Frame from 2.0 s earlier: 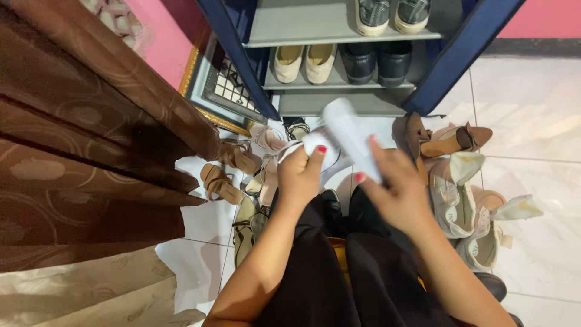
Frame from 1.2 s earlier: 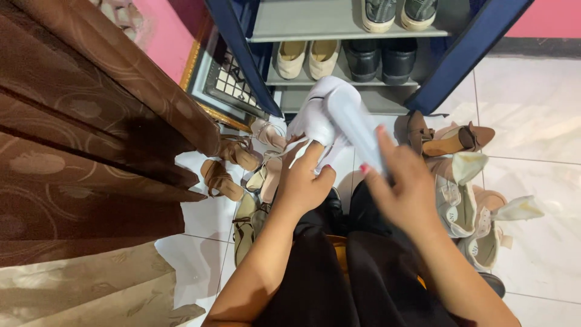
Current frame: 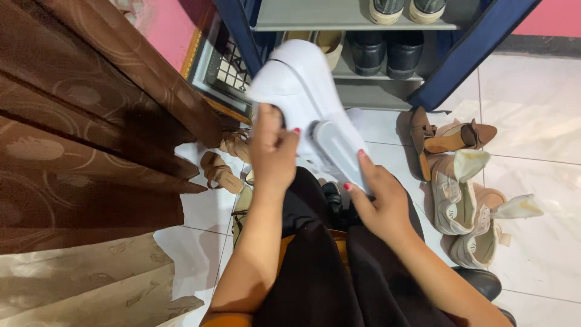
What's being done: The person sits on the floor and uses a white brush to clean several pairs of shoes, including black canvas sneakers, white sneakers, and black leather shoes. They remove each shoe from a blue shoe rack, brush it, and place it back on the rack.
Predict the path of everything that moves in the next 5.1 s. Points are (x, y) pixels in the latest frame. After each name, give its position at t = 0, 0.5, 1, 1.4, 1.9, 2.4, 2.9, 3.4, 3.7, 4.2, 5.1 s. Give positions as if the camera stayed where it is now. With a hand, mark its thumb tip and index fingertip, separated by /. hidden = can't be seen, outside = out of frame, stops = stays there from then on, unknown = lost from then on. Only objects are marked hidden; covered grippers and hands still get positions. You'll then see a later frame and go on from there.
white shoe brush: (341, 156) (324, 176) (341, 169) (343, 182) (407, 117) (348, 137) (349, 146) (316, 67) (304, 38) (299, 14) (322, 101)
white platform sneaker: (298, 98) (261, 106) (269, 107) (281, 114) (324, 120) (328, 153) (320, 73) outside outside outside outside
left hand: (298, 137)/(271, 89) (230, 124)/(195, 87) (230, 124)/(213, 92) (232, 119)/(238, 107) (301, 136)/(310, 121) (312, 156)/(326, 149) (320, 130)/(311, 104) (335, 81)/(307, 49) (325, 58)/(314, 46) (321, 38)/(315, 26) (326, 121)/(314, 106)
right hand: (353, 182)/(369, 147) (356, 185)/(346, 166) (380, 176)/(368, 162) (372, 182)/(372, 166) (383, 138)/(391, 127) (352, 155)/(345, 130) (356, 154)/(351, 130) (327, 70)/(330, 46) (319, 38)/(320, 21) (319, 21)/outside (329, 112)/(337, 78)

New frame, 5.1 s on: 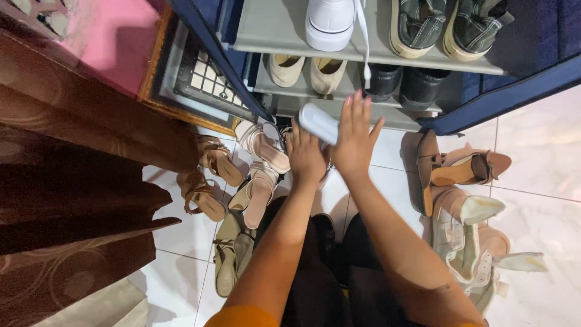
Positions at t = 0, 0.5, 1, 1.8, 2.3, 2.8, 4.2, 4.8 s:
white shoe brush: (325, 126) (312, 173) (321, 162) (342, 179) (344, 201) (364, 194) (372, 213) (421, 235)
white platform sneaker: (340, 153) (340, 153) (332, 157) (320, 180) (319, 198) (329, 207) (286, 194) (356, 247)
left hand: (328, 145)/(314, 123) (312, 183)/(309, 180) (312, 183)/(312, 178) (300, 167)/(319, 163) (294, 181)/(315, 168) (303, 192)/(320, 178) (295, 210)/(285, 155) (336, 233)/(345, 186)
right hand: (333, 140)/(347, 100) (320, 185)/(318, 175) (324, 181)/(326, 170) (367, 204)/(362, 163) (361, 226)/(357, 181) (380, 233)/(376, 180) (372, 251)/(395, 207) (414, 269)/(462, 228)

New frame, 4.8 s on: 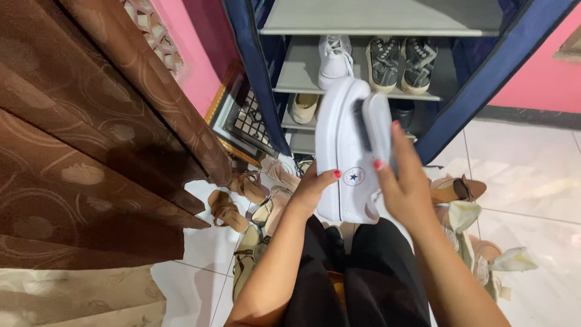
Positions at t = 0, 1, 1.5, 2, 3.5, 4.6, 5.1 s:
white shoe brush: (379, 134) (354, 179) (340, 199) (346, 211) (419, 126) (337, 226) (310, 159)
white platform sneaker: (345, 153) (287, 135) (297, 144) (312, 144) (358, 173) (314, 147) (301, 104)
left hand: (336, 173)/(341, 154) (259, 146)/(292, 122) (263, 145)/(285, 120) (276, 140)/(330, 142) (343, 181)/(349, 172) (288, 147)/(314, 145) (293, 145)/(287, 129)
right hand: (380, 161)/(397, 124) (362, 213)/(363, 173) (358, 208)/(355, 188) (365, 212)/(364, 191) (427, 170)/(430, 129) (328, 226)/(327, 196) (313, 161)/(313, 138)

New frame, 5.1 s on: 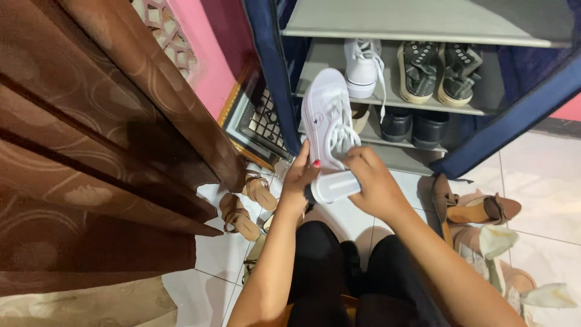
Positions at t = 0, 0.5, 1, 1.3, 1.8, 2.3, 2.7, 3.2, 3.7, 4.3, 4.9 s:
white shoe brush: (340, 186) (300, 113) (303, 70) (300, 68) (296, 70) (323, 131) (346, 158) (403, 183) (491, 262) outside outside
white platform sneaker: (329, 118) (304, 61) (306, 47) (325, 48) (359, 52) (396, 55) stops
left hand: (317, 163)/(310, 142) (320, 128)/(294, 103) (317, 97)/(304, 89) (313, 87)/(298, 76) (309, 88)/(304, 87) (329, 153)/(321, 143) (349, 183)/(345, 164) (402, 211)/(399, 186) (474, 287)/(477, 268) outside outside
right hand: (343, 187)/(344, 163) (314, 127)/(308, 100) (318, 85)/(311, 56) (314, 80)/(309, 56) (307, 85)/(311, 63) (334, 145)/(335, 112) (353, 174)/(355, 148) (410, 202)/(411, 178) (495, 285)/(509, 259) outside outside

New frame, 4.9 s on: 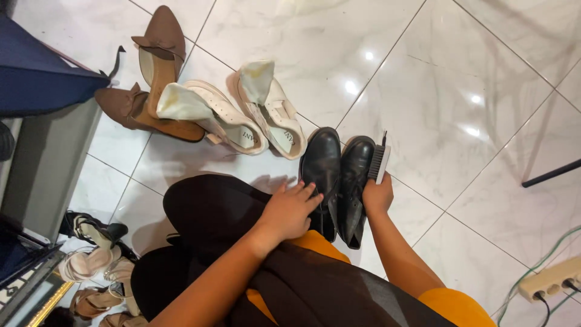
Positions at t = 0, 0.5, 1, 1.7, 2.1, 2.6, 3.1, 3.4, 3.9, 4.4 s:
white shoe brush: (379, 164) (339, 136) (309, 196) (304, 163) (300, 167) (174, 182) (133, 172) (111, 188) (101, 175) (40, 251)
black leather ankle boot: (320, 177) (320, 177) (301, 179) (301, 172) (277, 160) (151, 176) (121, 168) (115, 189) (103, 199) (104, 231)
black leather ankle boot: (355, 186) (330, 175) (336, 171) stops
left hand: (307, 220)/(320, 193) (296, 219)/(312, 207) (293, 223)/(292, 210) (308, 221)/(279, 180) (279, 196)/(259, 164) (185, 222)/(134, 180) (153, 208)/(99, 170) (139, 222)/(91, 194) (104, 237)/(90, 222) (58, 266)/(97, 218)
right hand: (373, 178)/(380, 169) (341, 151)/(345, 141) (314, 220)/(316, 185) (314, 189)/(314, 167) (299, 193)/(297, 173) (198, 209)/(186, 185) (158, 202)/(135, 172) (147, 210)/(117, 186) (138, 205)/(115, 188) (94, 257)/(65, 238)

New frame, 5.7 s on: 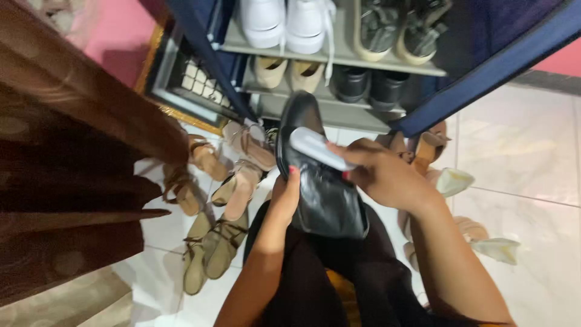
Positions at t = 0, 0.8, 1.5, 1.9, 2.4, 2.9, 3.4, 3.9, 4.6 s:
white shoe brush: (323, 151) (290, 185) (299, 208) (304, 207) (301, 229) (288, 193) (297, 193) (302, 212) (302, 237)
black leather ankle boot: (314, 173) (242, 163) (239, 167) (244, 173) (259, 182) (270, 187) (257, 190) (259, 174) (215, 179)
left hand: (296, 167)/(305, 172) (234, 177)/(240, 163) (201, 186)/(236, 155) (204, 182)/(240, 152) (205, 183)/(239, 155) (211, 185)/(241, 158) (216, 202)/(240, 177) (212, 211)/(236, 183) (178, 192)/(212, 150)
right hand: (350, 177)/(329, 141) (313, 212)/(297, 184) (327, 232)/(306, 217) (333, 234)/(319, 221) (327, 260)/(320, 230) (318, 221)/(304, 189) (321, 229)/(311, 192) (311, 243)/(315, 200) (307, 274)/(310, 229)

